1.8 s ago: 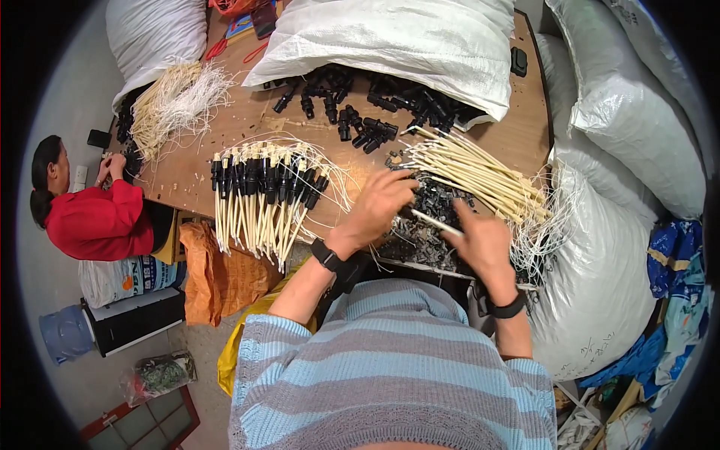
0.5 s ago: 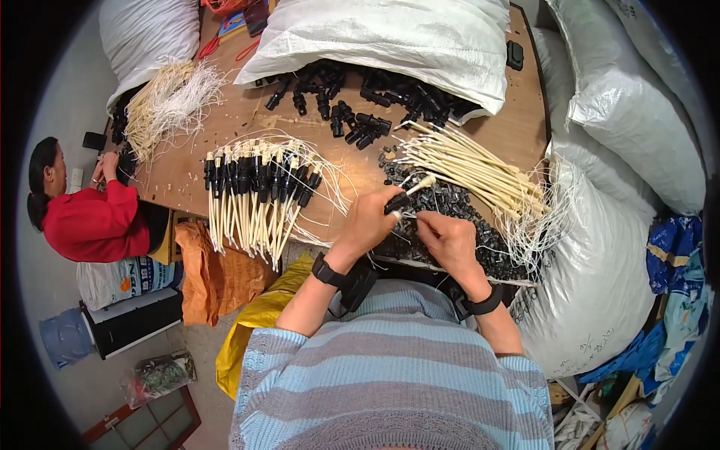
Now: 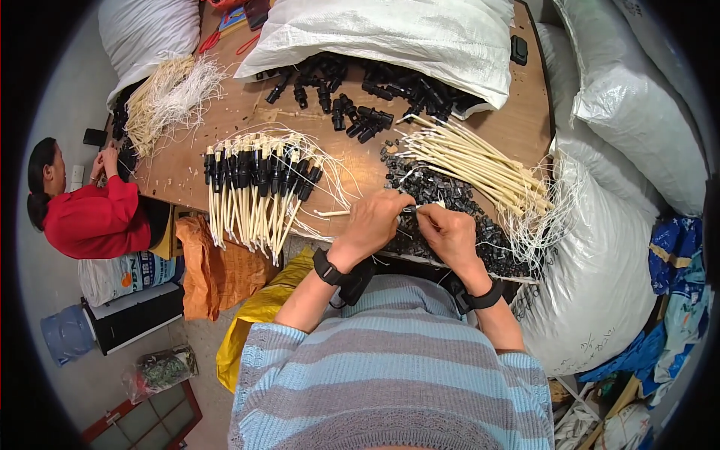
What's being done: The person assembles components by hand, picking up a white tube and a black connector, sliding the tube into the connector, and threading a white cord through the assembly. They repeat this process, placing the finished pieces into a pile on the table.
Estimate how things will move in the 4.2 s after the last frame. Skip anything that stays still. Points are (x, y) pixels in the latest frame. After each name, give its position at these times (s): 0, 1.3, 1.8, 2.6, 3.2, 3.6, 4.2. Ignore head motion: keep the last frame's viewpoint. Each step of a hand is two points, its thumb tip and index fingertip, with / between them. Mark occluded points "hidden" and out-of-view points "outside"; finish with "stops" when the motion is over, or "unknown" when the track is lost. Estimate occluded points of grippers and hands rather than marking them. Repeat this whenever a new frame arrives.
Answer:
cream tube with white cord: (377, 209) (379, 234) (382, 233) hidden hidden (358, 207) (345, 224)
black plastic connector: (407, 209) (415, 230) (415, 227) (409, 217) (403, 209) (418, 212) hidden
left hand: (388, 216)/(408, 198) (354, 190)/(361, 173) (356, 181)/(362, 173) (407, 207)/(408, 191) (407, 209)/(412, 191) (405, 207)/(416, 189) (402, 224)/(413, 207)

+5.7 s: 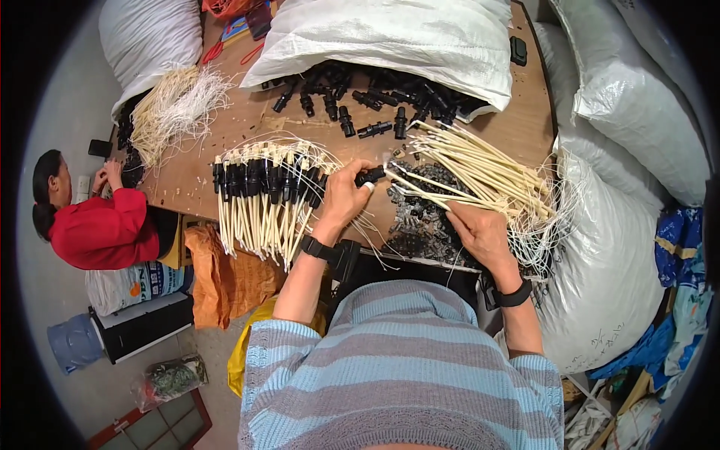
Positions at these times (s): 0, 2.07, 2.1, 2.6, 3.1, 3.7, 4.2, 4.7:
cream tube with white cord: (425, 193) hidden hidden (389, 225) (389, 223) hidden hidden hidden
black plastic connector: (370, 175) hidden hidden (422, 221) (422, 218) (417, 211) (412, 205) (354, 214)
left hand: (368, 183)/(372, 166) (396, 221)/(403, 217) (397, 217)/(404, 212) (369, 173)/(375, 161) (365, 170)/(373, 163) (413, 202)/(417, 190) (395, 211)/(394, 196) (353, 230)/(348, 219)
right hand: (451, 215)/(450, 205) (409, 227)/(405, 222) (411, 225)/(408, 220) (432, 215)/(432, 215) (433, 211)/(432, 212) (425, 204)/(428, 203) (427, 196)/(421, 193) (397, 206)/(362, 200)

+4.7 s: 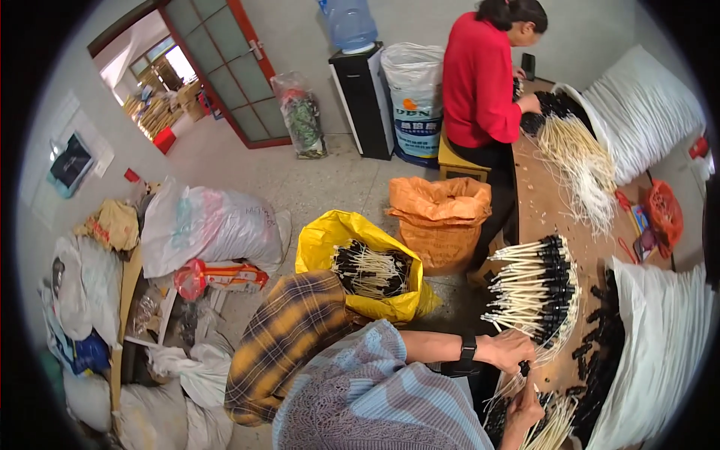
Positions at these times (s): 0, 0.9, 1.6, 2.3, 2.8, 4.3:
black plastic connector: (524, 367) (559, 258) hidden hidden hidden hidden
cream tube with white cord: hidden hidden (525, 430) (519, 411) (550, 390) hidden
black plastic connector: (582, 349) (582, 349) (572, 354) (529, 384) (543, 383) hidden
left hand: (511, 366)/(519, 361) (554, 263)/(559, 256) (575, 348)/(579, 356) (533, 383)/(542, 388) (537, 390)/(550, 390) (520, 396)/(528, 403)
right hand: (522, 396)/(533, 372) (525, 384)/(532, 383) outside (508, 435)/(513, 436) (527, 447)/outside (517, 411)/(521, 411)

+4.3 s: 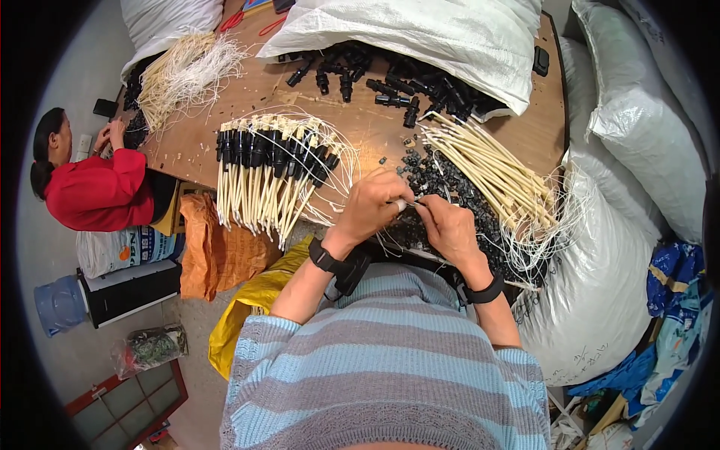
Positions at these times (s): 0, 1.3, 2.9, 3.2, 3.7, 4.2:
cream tube with white cord: hidden hidden hidden (459, 181) (423, 167) (423, 184)
black plastic connector: (412, 111) (412, 111) (412, 111) (407, 130) (372, 146) (378, 158)
left hand: (398, 203)/(410, 193) (412, 201)/(415, 188) (320, 147)/(325, 120) (399, 127)/(414, 122) (374, 154)/(378, 138) (371, 162)/(381, 133)
right hand: (419, 209)/(421, 202) (422, 199)/(423, 199) (422, 204)/(427, 189) (486, 210)/(494, 204) (456, 199)/(457, 190) (449, 211)/(452, 205)

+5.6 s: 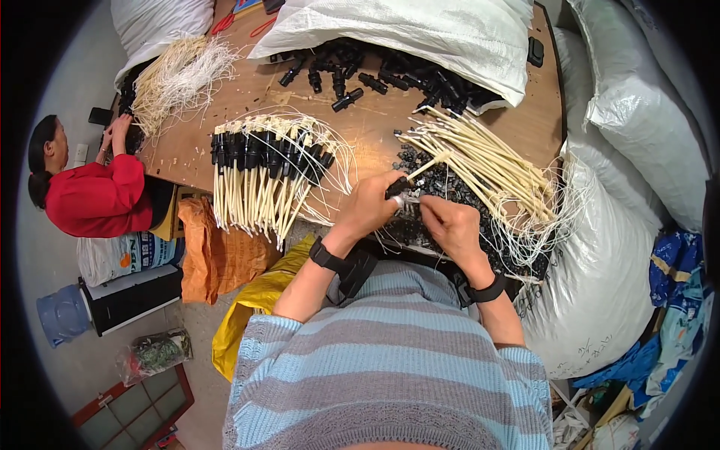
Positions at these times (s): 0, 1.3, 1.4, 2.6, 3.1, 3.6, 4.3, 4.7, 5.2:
cream tube with white cord: (419, 172) (392, 200) (394, 201) (384, 210) (366, 204) (376, 204) (392, 203) (354, 193) (237, 193)
black plastic connector: (397, 188) (406, 199) (407, 200) (419, 208) hidden hidden (421, 205) (421, 205) (250, 144)
left hand: (396, 198)/(403, 184) (387, 207)/(404, 188) (389, 209)/(408, 189) (373, 179)/(379, 160) (422, 198)/(433, 191) (405, 196)/(414, 185) (408, 213)/(423, 195) (407, 207)/(418, 194) (260, 150)/(251, 132)
right hand: (422, 207)/(422, 201) (422, 204)/(421, 200) (421, 205)/(420, 200) (429, 199)/(429, 203) (428, 196)/(419, 188) (421, 194)/(422, 194) (439, 212)/(432, 203) (416, 211)/(429, 208) (402, 190)/(406, 181)

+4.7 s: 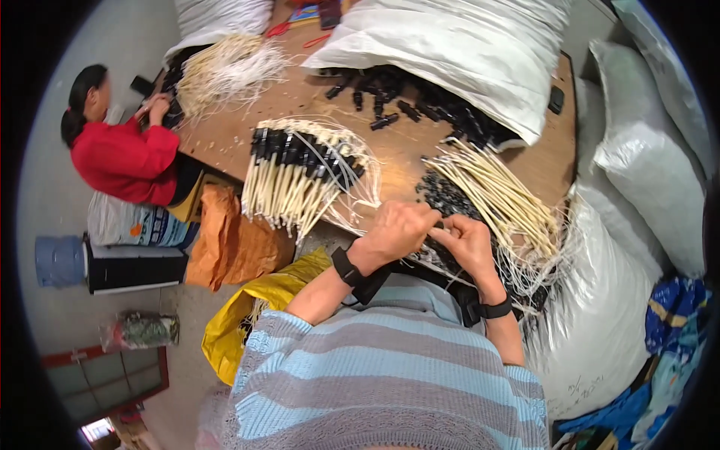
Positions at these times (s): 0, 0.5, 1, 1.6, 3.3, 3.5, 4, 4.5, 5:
cream tube with white cord: (377, 206) (268, 186) hidden hidden hidden hidden hidden hidden hidden
black plastic connector: (436, 224) (293, 144) hidden hidden hidden hidden hidden hidden hidden
cream tube with white cord: hidden hidden hidden hidden (395, 221) (397, 222) (391, 220) (388, 226) (367, 223)
black plastic connector: (384, 121) (384, 121) (389, 127) (402, 172) (420, 218) (422, 220) (417, 216) (424, 224) hidden
left hand: (423, 226)/(434, 215) (298, 152)/(293, 134) (385, 139)/(394, 133) (404, 179)/(414, 172) (405, 225)/(425, 208) (409, 226)/(428, 211) (406, 221)/(421, 205) (411, 233)/(428, 215) (417, 226)/(426, 220)
right hand: (431, 231)/(442, 230) (421, 208)/(426, 201) (488, 231)/(494, 227) (496, 214)/(501, 212) (443, 228)/(442, 222) (439, 229)/(437, 223) (445, 228)/(443, 223) (441, 229)/(441, 224) (434, 229)/(435, 224)

